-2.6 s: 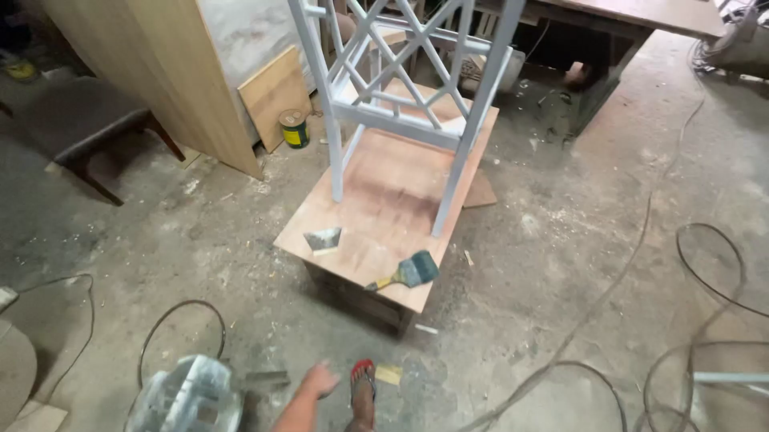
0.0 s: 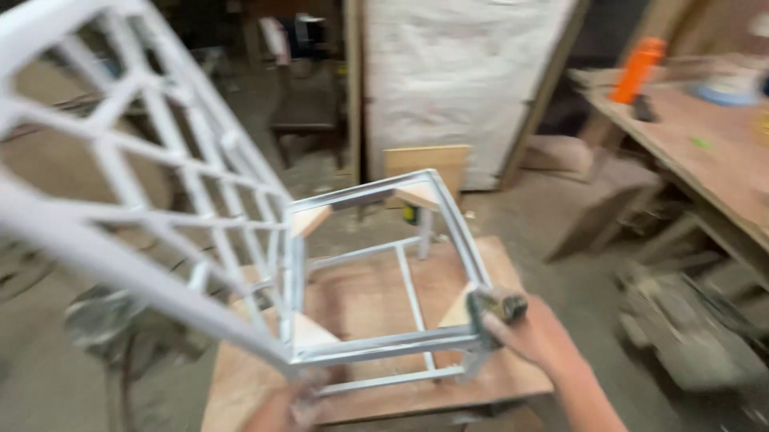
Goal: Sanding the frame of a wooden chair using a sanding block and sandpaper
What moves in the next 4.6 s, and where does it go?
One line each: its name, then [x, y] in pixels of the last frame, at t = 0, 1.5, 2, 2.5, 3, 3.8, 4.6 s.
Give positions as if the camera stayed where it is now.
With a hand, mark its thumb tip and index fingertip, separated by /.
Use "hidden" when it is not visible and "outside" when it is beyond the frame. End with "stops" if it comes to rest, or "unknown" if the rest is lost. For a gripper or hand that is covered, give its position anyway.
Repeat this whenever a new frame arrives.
white lattice-back chair frame: [306, 270] [286, 254] [264, 244] [270, 243] [275, 256] [286, 260] [282, 264]
paintbrush with yellow handle: [495, 310] [209, 138] [188, 63] [211, 39] [275, 159] [306, 202] [317, 236]
left hand: [304, 392]/[307, 376] [134, 295]/[200, 280] [116, 305]/[185, 280] [113, 304]/[184, 278] [122, 306]/[193, 283] [114, 304]/[188, 282] [114, 307]/[187, 283]
right hand: [480, 322]/[482, 302] [214, 135]/[189, 94] [204, 79]/[149, 53] [216, 54]/[191, 28] [280, 172]/[265, 150] [305, 197]/[301, 199] [313, 229]/[299, 233]

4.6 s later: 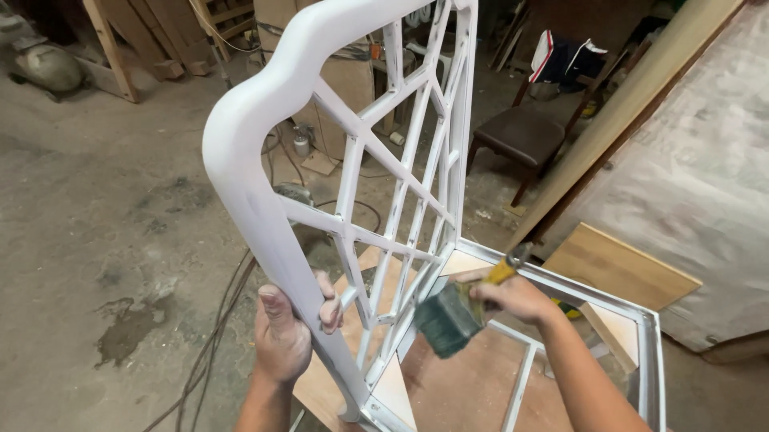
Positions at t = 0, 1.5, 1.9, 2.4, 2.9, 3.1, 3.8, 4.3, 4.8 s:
white lattice-back chair frame: [418, 294] [423, 297] [428, 301] [421, 306] [427, 305] [428, 304] [431, 299] [433, 303] [458, 268]
paintbrush with yellow handle: [471, 300] [525, 249] [660, 302] outside outside outside outside outside outside
left hand: [265, 292]/[333, 293] [249, 292]/[320, 297] [259, 294]/[311, 295] [294, 290]/[284, 317] [284, 322]/[324, 307] [286, 323]/[328, 295] [328, 346]/[340, 357] [333, 356]/[367, 340] [434, 199]/[438, 214]
right hand: [472, 291]/[455, 282] [531, 260]/[522, 255] [652, 296]/[657, 294] outside outside outside outside outside outside

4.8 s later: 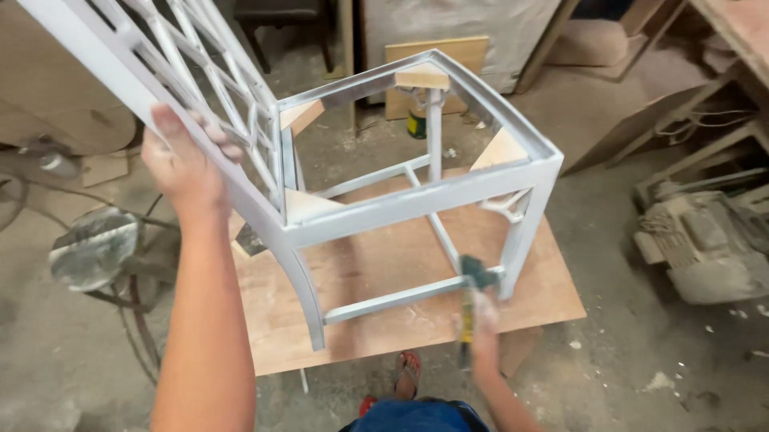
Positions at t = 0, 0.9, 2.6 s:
white lattice-back chair frame: [300, 162] [284, 134] [275, 174]
paintbrush with yellow handle: [471, 302] [404, 328] [427, 311]
left hand: [155, 110]/[195, 124] outside/[151, 9] unknown
right hand: [454, 314]/[474, 291] [404, 328]/[407, 322] [434, 317]/[450, 315]

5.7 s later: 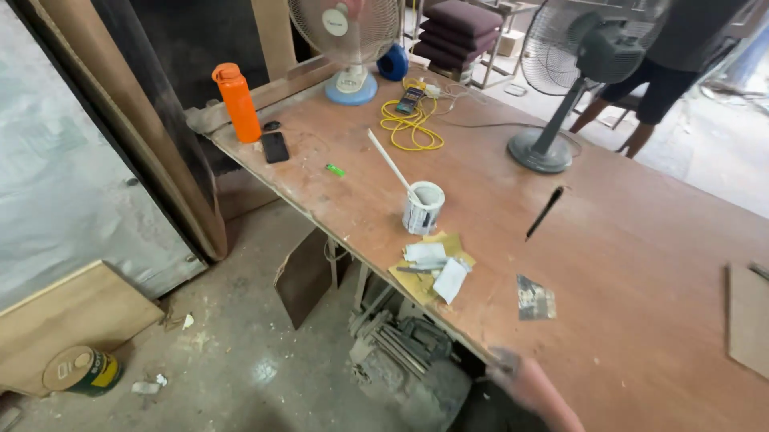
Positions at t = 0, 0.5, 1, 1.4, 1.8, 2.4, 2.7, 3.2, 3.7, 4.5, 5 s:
dark sandpaper piece: hidden hidden [375, 325] outside outside hidden hidden hidden hidden hidden hidden
right hand: [494, 375]/[493, 367] [453, 248]/[458, 248] [395, 315]/[382, 319] outside outside unknown

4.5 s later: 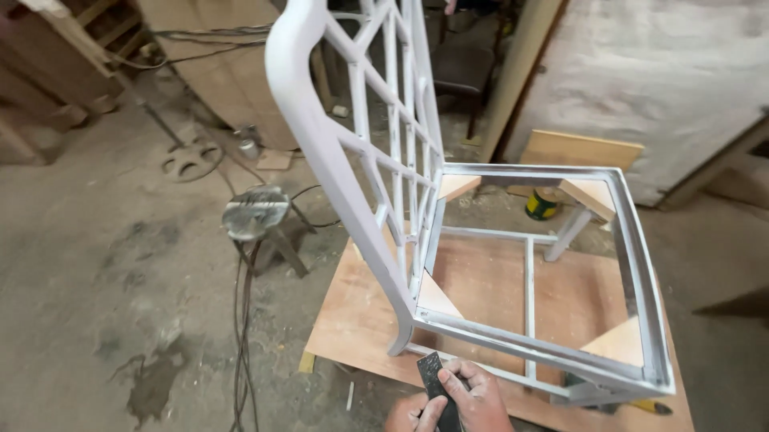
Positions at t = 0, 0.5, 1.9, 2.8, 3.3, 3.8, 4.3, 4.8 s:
white lattice-back chair frame: [430, 228] [430, 228] [418, 207] [413, 199] [410, 198] [395, 206] [384, 205] [378, 202]
dark sandpaper piece: [437, 386] [451, 364] [416, 281] [417, 273] [418, 270] [417, 266] [413, 230] [406, 239]
left hand: [442, 400]/[438, 421] [457, 383]/[446, 409] [338, 121]/[336, 122] [335, 122]/[334, 123] [335, 124]/[335, 123] [331, 129]/[332, 136] [328, 127]/[325, 142] [324, 127]/[322, 137]
right hand: [441, 373]/[443, 383] [455, 346]/[454, 357] [404, 278]/[410, 281] [400, 268]/[413, 277] [400, 263]/[418, 267] [402, 259]/[422, 267] [394, 229]/[409, 235] [398, 227]/[418, 244]

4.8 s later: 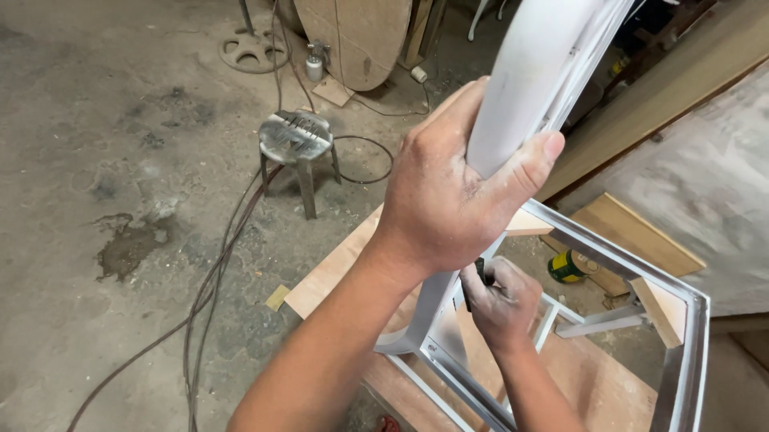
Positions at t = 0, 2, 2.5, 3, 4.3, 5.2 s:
white lattice-back chair frame: [493, 240] [623, 270] [663, 255] [652, 238] [552, 219] [556, 219]
dark sandpaper piece: [476, 278] hidden hidden [581, 284] [599, 83] [589, 85]
left hand: [549, 140]/[516, 145] [511, 221]/[422, 88] outside outside [460, 182]/[443, 195] [461, 193]/[445, 202]

